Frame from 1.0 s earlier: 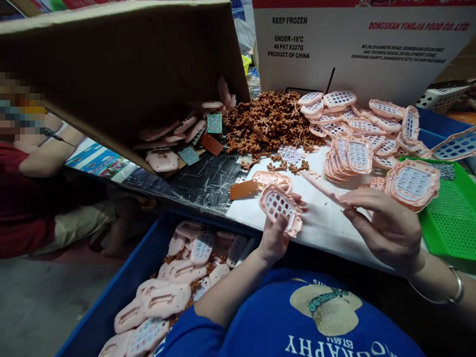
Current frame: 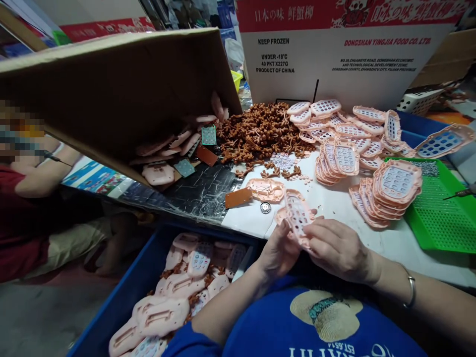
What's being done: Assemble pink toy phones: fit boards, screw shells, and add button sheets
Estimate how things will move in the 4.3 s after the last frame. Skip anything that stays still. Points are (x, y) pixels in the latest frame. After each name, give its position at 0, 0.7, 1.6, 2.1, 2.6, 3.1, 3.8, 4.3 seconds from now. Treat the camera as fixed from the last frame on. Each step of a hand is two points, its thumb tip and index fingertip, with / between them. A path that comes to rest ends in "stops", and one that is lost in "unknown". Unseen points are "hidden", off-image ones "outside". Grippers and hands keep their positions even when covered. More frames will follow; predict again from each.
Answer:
pink toy phone shell: (287, 222) (274, 224) (286, 239) (299, 255) (294, 237) (286, 238) (291, 255) (282, 247)
pink toy phone shell: (299, 217) (286, 213) (293, 220) (300, 225) (306, 205) (292, 219) (299, 234) (291, 225)
white button sheet: (283, 161) (278, 162) (298, 189) (323, 207) (318, 183) (315, 197) (295, 229) (288, 222)
left hand: (287, 220)/(303, 203) (274, 218)/(288, 197) (276, 220)/(296, 204) (286, 222)/(317, 219) (287, 235)/(296, 201) (282, 230)/(290, 202) (292, 248)/(302, 213) (271, 230)/(293, 204)
right hand: (311, 248)/(305, 244) (280, 159)/(283, 158) (306, 199)/(299, 197) (329, 211)/(324, 203) (322, 186)/(322, 183) (318, 205)/(316, 199) (305, 246)/(292, 232) (316, 193)/(307, 187)

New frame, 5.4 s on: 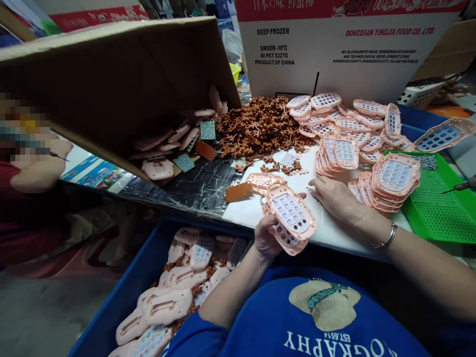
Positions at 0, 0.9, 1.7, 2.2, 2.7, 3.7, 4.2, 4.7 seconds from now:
pink toy phone shell: (286, 233) (292, 233) (301, 218) (290, 213) (294, 206) (298, 215) hidden hidden
pink toy phone shell: (292, 213) (298, 211) (317, 181) (342, 146) stops
pink toy phone shell: (393, 120) (393, 120) (393, 120) (393, 120) (391, 113) (331, 179) (283, 232) (281, 232)
white button sheet: (290, 210) (296, 209) (316, 180) (342, 145) stops
left hand: (275, 215)/(293, 192) (285, 218)/(305, 193) (291, 200)/(301, 186) (274, 190)/(294, 186) (282, 186)/(301, 183) (283, 188)/(312, 192) (268, 199)/(296, 202) (267, 202)/(290, 201)
right hand: (315, 192)/(314, 193) (320, 243)/(310, 231) (339, 204)/(330, 201) (345, 159)/(344, 160) (375, 118)/(393, 120) unknown

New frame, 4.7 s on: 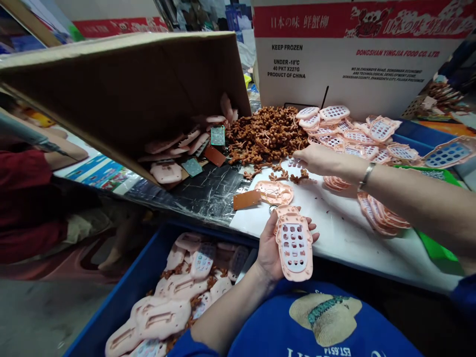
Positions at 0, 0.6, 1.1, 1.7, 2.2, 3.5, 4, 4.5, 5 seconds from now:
pink toy phone shell: (294, 244) (321, 246) (322, 244) (316, 241) (317, 234) (302, 221) (306, 221) stops
white button sheet: (299, 163) (317, 204) (320, 226) (315, 238) (313, 231) (302, 218) (304, 218) (308, 218) (308, 220)
left hand: (278, 211)/(301, 211) (303, 212)/(322, 213) (299, 211)/(315, 206) (298, 212)/(309, 205) (302, 206)/(315, 202) (286, 195)/(309, 197) (288, 198)/(310, 197) (292, 198)/(312, 195) (290, 199)/(313, 200)
right hand: (303, 163)/(300, 166) (323, 206)/(325, 206) (328, 225)/(325, 223) (330, 253)/(313, 236) (325, 242)/(314, 230) (311, 178)/(310, 183) (330, 228)/(316, 228) (334, 244)/(323, 231) (325, 254)/(316, 245)

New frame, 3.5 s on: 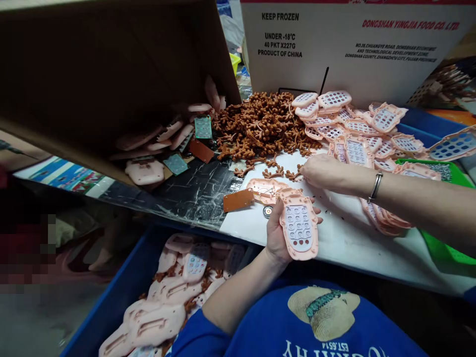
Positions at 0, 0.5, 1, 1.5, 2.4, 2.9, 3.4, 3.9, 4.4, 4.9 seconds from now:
pink toy phone shell: hidden hidden hidden hidden (303, 217) (305, 216) (305, 220) (285, 246) (287, 225) hidden
pink toy phone shell: (299, 225) (303, 224) (307, 223) (307, 225) (365, 153) (369, 162) stops
pink toy phone shell: (408, 144) (408, 144) (408, 144) (408, 144) (408, 144) (390, 144) (365, 151) (293, 230) (295, 213) (303, 236)
white button sheet: (299, 221) (302, 222) (307, 222) (306, 223) (365, 150) (370, 161) stops
left hand: (282, 196)/(307, 199) (283, 202)/(308, 200) (288, 202)/(311, 197) (285, 202)/(312, 202) (291, 196)/(307, 194) (291, 196)/(306, 194) (288, 196)/(311, 196) (273, 215)/(294, 207) (279, 197)/(298, 192) (288, 231)/(317, 208)
right hand: (309, 175)/(308, 181) (332, 237)/(316, 235) (335, 254)/(324, 241) (325, 263)/(316, 254) (375, 159)/(369, 158) (390, 148)/(400, 147) (377, 182)/(370, 183) (329, 245)/(318, 243) (369, 109)/(365, 111) (316, 144)/(315, 151)

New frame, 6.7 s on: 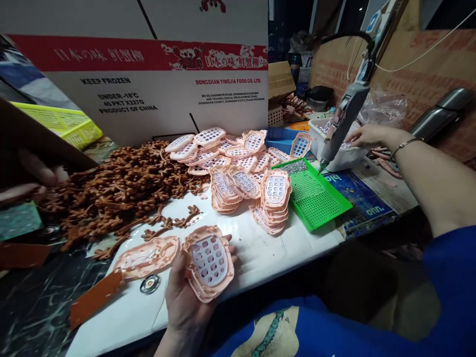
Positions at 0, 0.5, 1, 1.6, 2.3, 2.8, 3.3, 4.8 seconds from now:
pink toy phone shell: (208, 261) (206, 263) (176, 287) (151, 303) (182, 287) (174, 297) (176, 299) (182, 303)
white button sheet: hidden hidden (295, 242) (176, 252) (199, 262) (183, 290) (174, 300) (181, 299)
white button sheet: hidden hidden (282, 257) (170, 254) stops
left hand: (187, 250)/(208, 234) (183, 255)/(205, 235) (140, 279)/(183, 250) (111, 299)/(159, 263) (154, 274)/(184, 258) (143, 306)/(180, 263) (148, 321)/(188, 264) (156, 307)/(196, 270)

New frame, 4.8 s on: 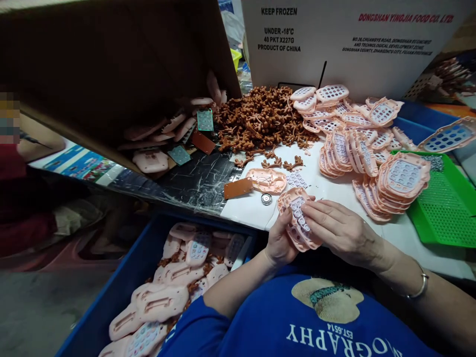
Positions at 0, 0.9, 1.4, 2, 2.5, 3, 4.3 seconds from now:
pink toy phone shell: (295, 235) (285, 228) (284, 225) (297, 223) (300, 223) (304, 220) (275, 212)
pink toy phone shell: (301, 217) (292, 214) (292, 212) (305, 208) (308, 209) (321, 207) (365, 157)
white button sheet: (300, 214) (291, 211) (291, 209) (303, 205) (306, 207) (321, 206) (365, 156)
white button sheet: (296, 180) (296, 180) (296, 180) (296, 180) (296, 180) (296, 180) (309, 176)
left hand: (290, 209)/(310, 201) (275, 201)/(294, 190) (275, 198)/(291, 189) (289, 198)/(309, 190) (292, 199)/(310, 190) (295, 196)/(308, 192) (263, 192)/(281, 189)
right hand: (318, 230)/(301, 226) (299, 166)/(298, 168) (311, 174)/(305, 174) (320, 230)/(311, 223) (327, 234)/(315, 228) (343, 237)/(332, 231) (318, 166)/(311, 177)

